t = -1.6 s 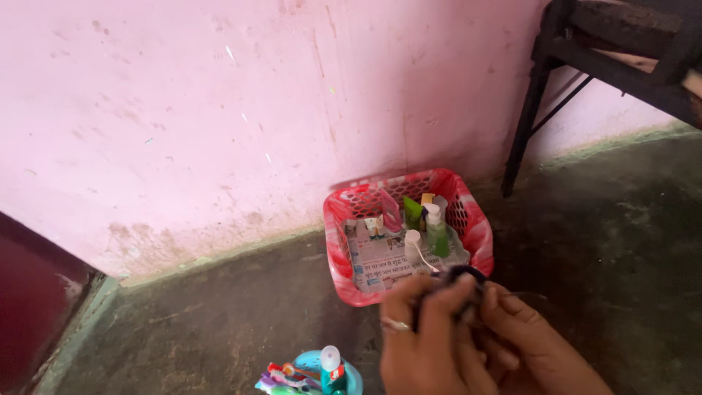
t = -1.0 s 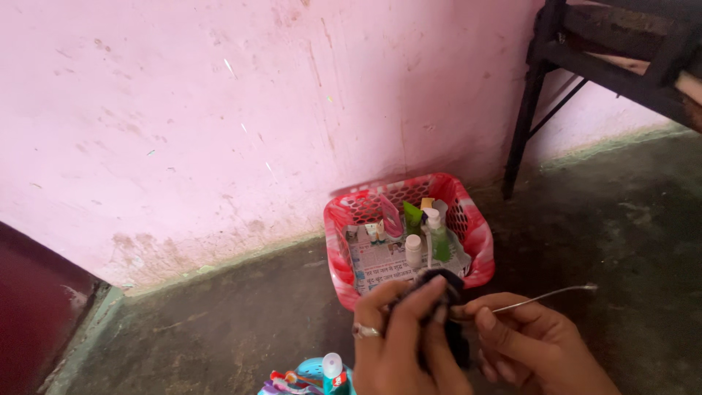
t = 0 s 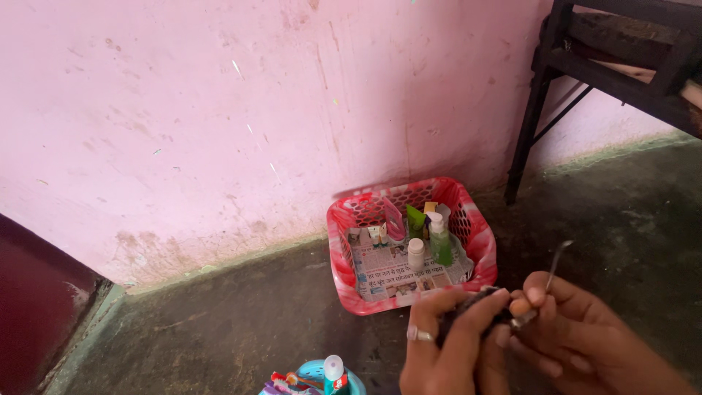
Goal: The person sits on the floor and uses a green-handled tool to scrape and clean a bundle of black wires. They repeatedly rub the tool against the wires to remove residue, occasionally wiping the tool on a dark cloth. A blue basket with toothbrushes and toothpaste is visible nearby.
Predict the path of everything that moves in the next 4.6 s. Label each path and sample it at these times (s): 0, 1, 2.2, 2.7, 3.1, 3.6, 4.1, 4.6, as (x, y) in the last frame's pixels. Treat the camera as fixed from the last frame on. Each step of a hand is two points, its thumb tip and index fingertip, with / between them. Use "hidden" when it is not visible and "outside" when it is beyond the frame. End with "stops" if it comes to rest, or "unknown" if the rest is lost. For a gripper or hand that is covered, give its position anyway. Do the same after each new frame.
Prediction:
dark cloth: (474, 313) (473, 307) (463, 352) (469, 355) (468, 355) (412, 344) (349, 339) (457, 333)
plain steel U-shaped tongue cleaner: (537, 298) (563, 272) (440, 297) (430, 301) (429, 301) (446, 334) (509, 315) (477, 310)
left hand: (498, 325)/(500, 296) (488, 332)/(493, 293) (454, 325)/(449, 314) (432, 320)/(455, 314) (425, 316)/(455, 309) (381, 292)/(393, 283) (278, 286)/(312, 281) (428, 297)/(425, 278)
right hand: (533, 315)/(536, 305) (533, 310)/(528, 305) (509, 302)/(483, 275) (531, 325)/(486, 317) (523, 326)/(498, 336) (475, 363)/(461, 355) (536, 306)/(526, 315) (512, 328)/(489, 311)

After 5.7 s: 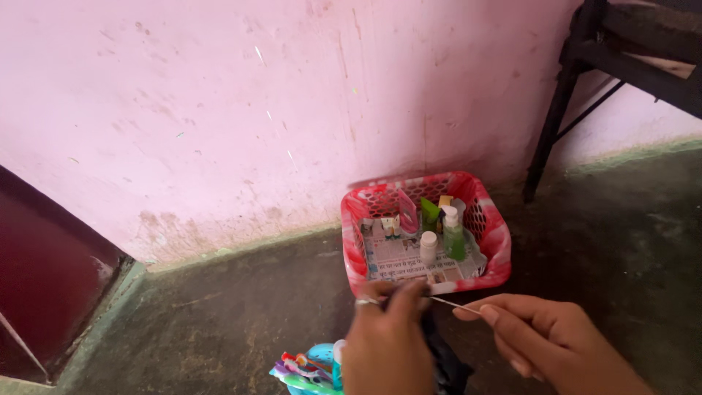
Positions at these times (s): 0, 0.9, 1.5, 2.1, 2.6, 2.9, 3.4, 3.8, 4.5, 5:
dark cloth: (441, 351) (449, 342) (492, 345) (385, 358) (449, 313) (458, 309) (484, 319) (475, 302) (446, 314) (451, 295)
plain steel U-shaped tongue cleaner: (455, 306) (468, 312) (500, 318) (483, 304) (469, 274) (471, 275) (489, 283) (485, 280) (492, 309) (485, 298)
left hand: (418, 309)/(420, 285) (422, 308)/(428, 286) (484, 328)/(485, 305) (482, 312)/(476, 284) (491, 297)/(476, 298) (485, 314)/(491, 284) (465, 309)/(480, 292) (475, 318)/(477, 301) (436, 293)/(440, 276) (459, 296)/(458, 274)
right hand: (498, 318)/(480, 317) (506, 312)/(493, 322) (512, 293)/(494, 310) (491, 315)/(477, 309) (505, 314)/(487, 295) (508, 313)/(493, 293) (519, 331)/(492, 304) (525, 309)/(507, 290) (544, 324)/(534, 319) (518, 324)/(501, 298)

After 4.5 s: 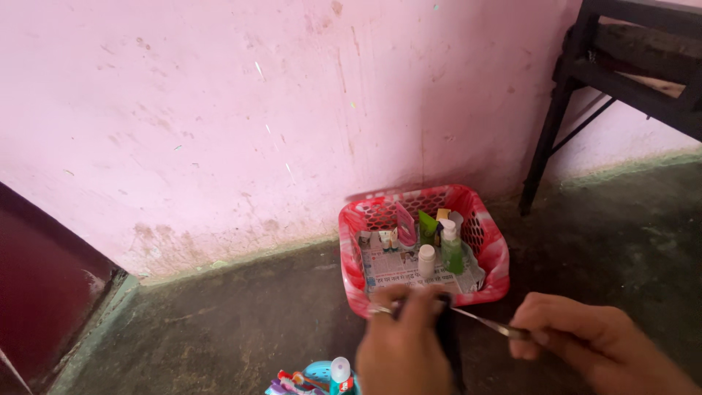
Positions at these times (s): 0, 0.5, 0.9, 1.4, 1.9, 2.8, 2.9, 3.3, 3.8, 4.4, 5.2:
dark cloth: (443, 329) (448, 311) (474, 328) (452, 355) (483, 350) (395, 333) (397, 333) (492, 354) (479, 352) (479, 343) (385, 330)
plain steel U-shaped tongue cleaner: (488, 323) (481, 312) (496, 276) (607, 255) (472, 305) (441, 320) (441, 320) (429, 326) (428, 325) (444, 293) (436, 307)
left hand: (432, 308)/(436, 291) (456, 311)/(455, 290) (484, 337)/(481, 317) (435, 363)/(429, 344) (463, 313)/(471, 302) (362, 285)/(379, 289) (361, 288)/(380, 292) (472, 320)/(476, 314) (461, 315)/(473, 316) (448, 312)/(478, 311) (371, 284)/(375, 281)
right hand: (540, 338)/(530, 333) (514, 338)/(496, 312) (517, 308)/(505, 301) (635, 258)/(617, 247) (510, 326)/(508, 305) (512, 359)/(508, 342) (502, 351)/(501, 331) (498, 325)/(507, 311) (490, 331)/(487, 317) (494, 323)/(499, 310) (497, 348)/(497, 334)

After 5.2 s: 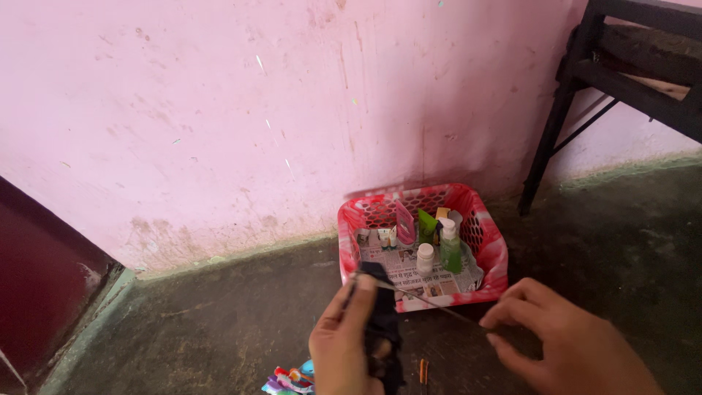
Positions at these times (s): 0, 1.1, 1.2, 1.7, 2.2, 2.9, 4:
dark cloth: (382, 327) (428, 333) (429, 340) (356, 357) (298, 384) (312, 390) (273, 382)
plain steel U-shaped tongue cleaner: (433, 305) (458, 322) (449, 329) (411, 349) (372, 353) outside outside
left hand: (368, 281)/(373, 279) (442, 308)/(418, 275) (416, 293)/(398, 277) (353, 305)/(348, 297) (302, 336)/(297, 320) (310, 365)/(298, 355) (257, 342)/(245, 336)
right hand: (495, 346)/(494, 332) (499, 366)/(485, 355) (496, 362)/(475, 357) (473, 383)/(450, 376) outside outside outside

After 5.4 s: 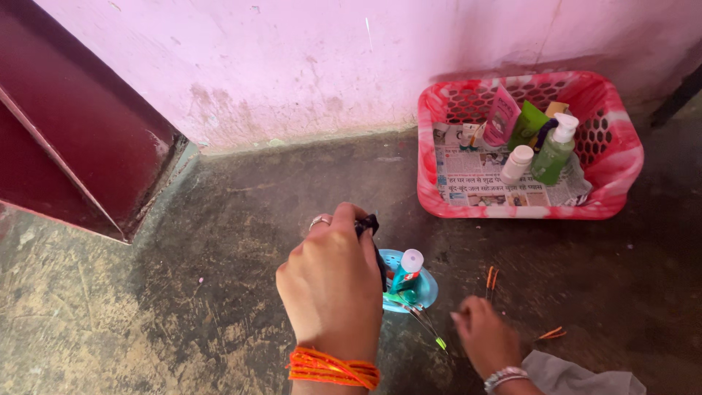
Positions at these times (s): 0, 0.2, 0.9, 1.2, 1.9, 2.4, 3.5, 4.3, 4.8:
dark cloth: (373, 241) (382, 233) (565, 288) (561, 274) (537, 253) (552, 249) (640, 337) (651, 329) (606, 295)
orange-handled steel tongue cleaner: (490, 289) (490, 289) (490, 289) (490, 289) (532, 299) (555, 300) outside outside outside
left hand: (367, 226)/(356, 219) (380, 230)/(370, 222) (543, 345)/(536, 298) (539, 297)/(537, 276) (531, 268)/(513, 250) (540, 260)/(527, 247) (609, 250)/(651, 240) (636, 286)/(650, 277) (567, 216)/(614, 235)
right hand: (455, 316)/(466, 313) (501, 356)/(506, 336) (498, 345)/(492, 324) (515, 337)/(514, 327) (518, 318)/(521, 318) (539, 327)/(536, 328) outside/(697, 261) outside (700, 323)/(684, 290)

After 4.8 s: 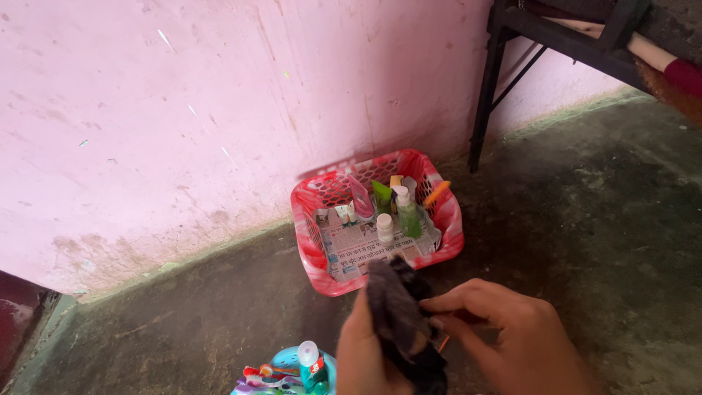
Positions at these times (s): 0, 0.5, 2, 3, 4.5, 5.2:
dark cloth: (404, 324) (365, 321) (447, 301) (454, 303) (430, 316) (385, 314)
orange-handled steel tongue cleaner: (422, 236) (366, 259) (423, 201) (392, 228) (363, 245) (354, 259)
left hand: (367, 276)/(398, 280) (315, 283)/(328, 280) (445, 284)/(437, 261) (453, 281)/(435, 258) (444, 277)/(443, 274) (354, 267)/(368, 263)
right hand: (447, 324)/(434, 305) (460, 319)/(446, 300) (478, 302)/(479, 285) (483, 285)/(475, 272) (478, 298)/(477, 285) (467, 308)/(462, 295)

